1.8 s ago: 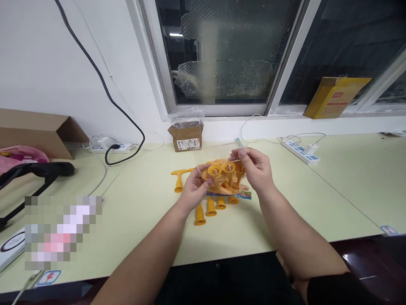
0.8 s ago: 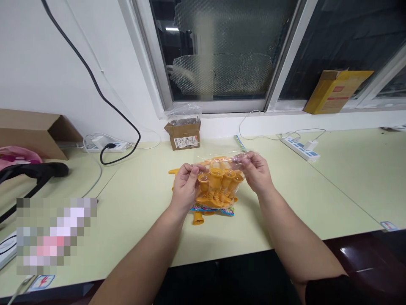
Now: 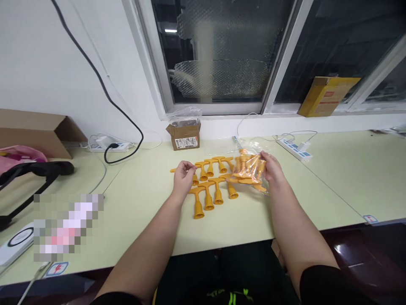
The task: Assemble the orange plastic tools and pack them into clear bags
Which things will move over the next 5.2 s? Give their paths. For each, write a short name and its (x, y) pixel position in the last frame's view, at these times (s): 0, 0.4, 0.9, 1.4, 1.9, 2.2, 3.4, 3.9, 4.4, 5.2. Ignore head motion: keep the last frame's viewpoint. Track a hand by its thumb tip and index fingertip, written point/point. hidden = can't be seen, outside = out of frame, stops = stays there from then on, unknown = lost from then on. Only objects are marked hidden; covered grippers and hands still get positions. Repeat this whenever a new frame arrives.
clear bag full of orange tools: (249, 169) (266, 172) (288, 176) (299, 173) stops
clear bag with colorful header: (223, 146) (223, 146) (223, 146) (223, 146) (223, 146) (223, 146) (246, 147) (227, 143) (200, 190) (214, 165)
left hand: (196, 168)/(193, 167) (200, 177)/(201, 175) (174, 195)/(175, 192) (162, 232)/(165, 229) (178, 288)/(187, 290) (193, 198)/(199, 200) (196, 179)/(199, 180) (204, 180)/(208, 175) unknown

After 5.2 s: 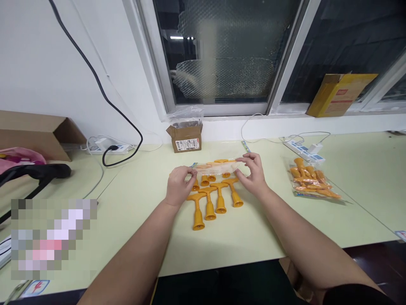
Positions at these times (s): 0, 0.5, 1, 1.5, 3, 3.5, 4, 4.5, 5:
clear bag with colorful header: (216, 169) (214, 174) (208, 176) (200, 181) (218, 180) (219, 193) (222, 186) (213, 172) (206, 158)
left hand: (194, 174)/(194, 176) (197, 178)/(198, 179) (205, 189)/(206, 179) (208, 198)/(213, 174) (203, 180)/(191, 161) (206, 188)/(211, 167) (194, 172)/(187, 157) (187, 164)/(186, 166) (178, 165)/(176, 167)
right hand: (236, 170)/(237, 162) (235, 177)/(232, 178) (230, 186)/(219, 181) (235, 190)/(221, 194) (219, 203)/(213, 169) (215, 217)/(207, 178) unknown

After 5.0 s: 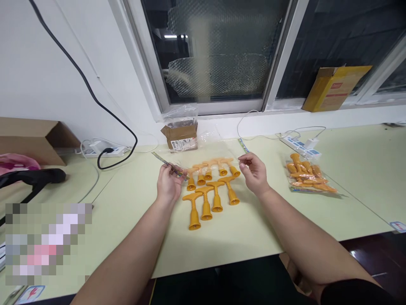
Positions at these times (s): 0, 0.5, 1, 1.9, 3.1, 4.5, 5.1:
clear bag with colorful header: (200, 157) (191, 164) (187, 170) (189, 170) (193, 172) stops
orange T-handle tool: (232, 192) (232, 192) (235, 188) (222, 166) (201, 174) (182, 168) (180, 171)
orange T-handle tool: (233, 169) (233, 169) (233, 169) (233, 169) (233, 169) (233, 169) (240, 161)
left hand: (173, 165)/(171, 167) (165, 167)/(164, 167) (159, 165)/(159, 168) (162, 165)/(159, 167) (176, 162)/(187, 159) (188, 167)/(189, 167) (188, 169)/(186, 165)
right hand: (242, 164)/(239, 161) (232, 179)/(236, 176) (239, 195)/(238, 188) (225, 171)/(227, 165) (212, 187)/(210, 176) (227, 182)/(225, 184) (244, 162)/(246, 160)

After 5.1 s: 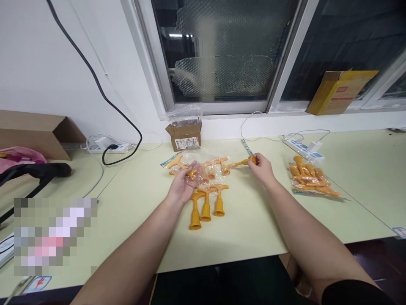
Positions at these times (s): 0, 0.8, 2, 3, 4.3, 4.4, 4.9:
clear bag with colorful header: (198, 171) (193, 170) (199, 171) (206, 169) (195, 167) stops
orange T-handle tool: (185, 169) (183, 167) (191, 169) (201, 175) (185, 169) stops
orange T-handle tool: (244, 162) (231, 163) (214, 173) (212, 167) (197, 160) stops
orange T-handle tool: (219, 202) (219, 202) (219, 202) (219, 202) (239, 174) (239, 169) (218, 173)
left hand: (192, 168)/(190, 163) (190, 165)/(181, 159) (199, 168)/(195, 162) (212, 177)/(209, 166) (185, 162)/(186, 158) stops
right hand: (247, 162)/(249, 161) (236, 168)/(237, 164) (220, 185)/(215, 170) (221, 174)/(225, 171) (253, 177)/(247, 180) (252, 175)/(246, 177) (232, 183)/(220, 182)

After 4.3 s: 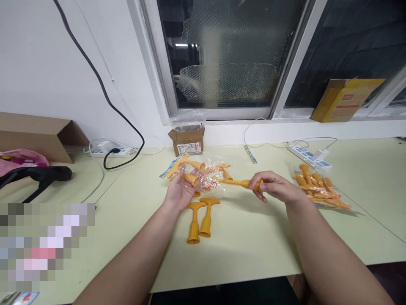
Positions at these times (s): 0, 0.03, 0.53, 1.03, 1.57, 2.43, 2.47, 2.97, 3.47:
clear bag with colorful header: (197, 174) (197, 174) (197, 174) (199, 172) (210, 179) (206, 182) (206, 182) (200, 175) (214, 179)
orange T-handle tool: (187, 175) (187, 175) (188, 176) (196, 178) (204, 185) (195, 181) (195, 181) (196, 177) (222, 187)
orange T-handle tool: (243, 183) (243, 179) (221, 181) (218, 173) hidden hidden hidden hidden hidden
left hand: (186, 168)/(188, 164) (186, 168)/(188, 164) (189, 170)/(190, 164) (197, 174)/(203, 169) (206, 179)/(211, 175) unknown
right hand: (258, 187)/(251, 189) (257, 184)/(250, 187) (235, 192)/(223, 191) (228, 189)/(217, 175) (227, 181)/(224, 171) (234, 183)/(233, 192) (238, 182)/(237, 189) (224, 202)/(215, 187) (239, 170)/(232, 168)

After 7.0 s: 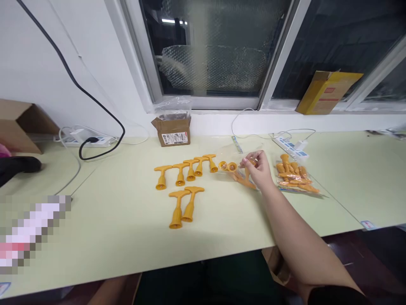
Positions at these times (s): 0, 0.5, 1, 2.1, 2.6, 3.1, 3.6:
clear bag with colorful header: (241, 168) (240, 163) (209, 171) (202, 173) (208, 175) stops
orange T-handle tool: (190, 206) (190, 206) (190, 206) (232, 156) (229, 161) (222, 160) (222, 162)
right hand: (244, 159)/(252, 159) (249, 149)/(247, 153) (233, 147)/(226, 149) (247, 163)/(235, 147) (242, 168)/(228, 155) (234, 164)/(219, 150) (239, 161)/(217, 156)

